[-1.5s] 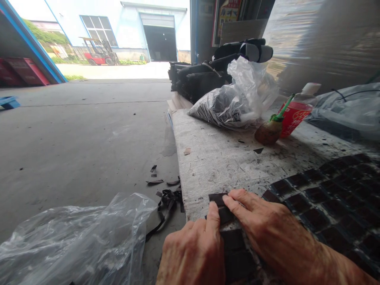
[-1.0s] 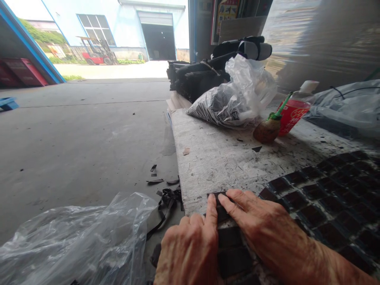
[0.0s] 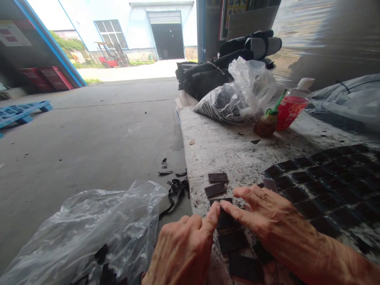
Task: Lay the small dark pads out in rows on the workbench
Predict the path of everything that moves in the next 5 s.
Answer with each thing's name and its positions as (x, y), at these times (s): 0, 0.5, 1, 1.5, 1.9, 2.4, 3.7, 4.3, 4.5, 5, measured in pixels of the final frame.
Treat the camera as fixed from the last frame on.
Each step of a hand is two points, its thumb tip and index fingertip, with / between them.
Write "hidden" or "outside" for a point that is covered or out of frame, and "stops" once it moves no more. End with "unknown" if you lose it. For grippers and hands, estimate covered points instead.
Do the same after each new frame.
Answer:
left hand: (195, 232)/(214, 203) (202, 249)/(221, 215) (207, 268)/(224, 236) (224, 265)/(236, 238) (243, 243)/(249, 227) (255, 283)/(258, 274) outside outside/(324, 284) outside/(303, 259) (298, 271)/(300, 237)
right hand: (254, 209)/(226, 204) (266, 222)/(236, 215) (274, 235)/(244, 230) (301, 228)/(268, 220) (301, 223)/(274, 217) (323, 259)/(293, 256) outside/(330, 281) (369, 276)/(320, 254) (349, 267)/(311, 253) (330, 241)/(302, 226)

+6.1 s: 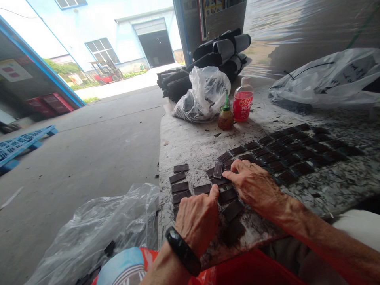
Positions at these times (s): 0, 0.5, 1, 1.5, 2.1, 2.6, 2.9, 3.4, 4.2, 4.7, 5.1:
small dark rectangular pad: (218, 169) (215, 168) (215, 167) (216, 169) (211, 161) stops
left hand: (210, 205)/(216, 188) (211, 205)/(217, 186) (211, 207)/(217, 186) (211, 209)/(216, 186) (211, 208)/(217, 186) (204, 189)/(211, 173) (205, 189)/(211, 174) (208, 190)/(215, 179) (211, 196)/(219, 188) (246, 214)/(251, 197) (272, 233)/(280, 230)
right hand: (234, 177)/(224, 176) (230, 176)/(217, 173) (222, 165)/(217, 162) (219, 169)/(219, 166) (222, 159)/(213, 159) (225, 177)/(213, 171) (226, 174)/(215, 170) (233, 185)/(219, 177) (242, 179)/(230, 177) (296, 164)/(279, 160) (306, 190)/(291, 195)

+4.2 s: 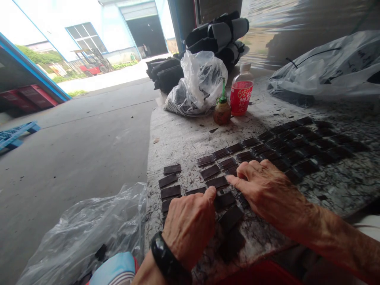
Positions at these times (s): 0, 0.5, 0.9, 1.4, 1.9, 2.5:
left hand: (206, 204)/(215, 193) (248, 232)/(254, 210) (283, 260)/(290, 252) (288, 277)/(285, 268) outside/(282, 275) outside
right hand: (242, 183)/(228, 180) (318, 173)/(296, 168) (327, 204)/(309, 212) outside outside outside

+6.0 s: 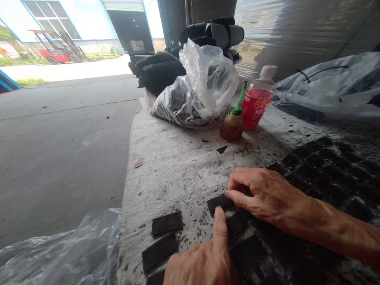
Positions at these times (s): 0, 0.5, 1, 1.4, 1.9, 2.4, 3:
right hand: (230, 192)/(235, 199) (231, 190)/(233, 197) (242, 217)/(221, 210) (238, 217)/(221, 208) (247, 205)/(230, 200) (245, 219)/(226, 210) (246, 215)/(223, 208)

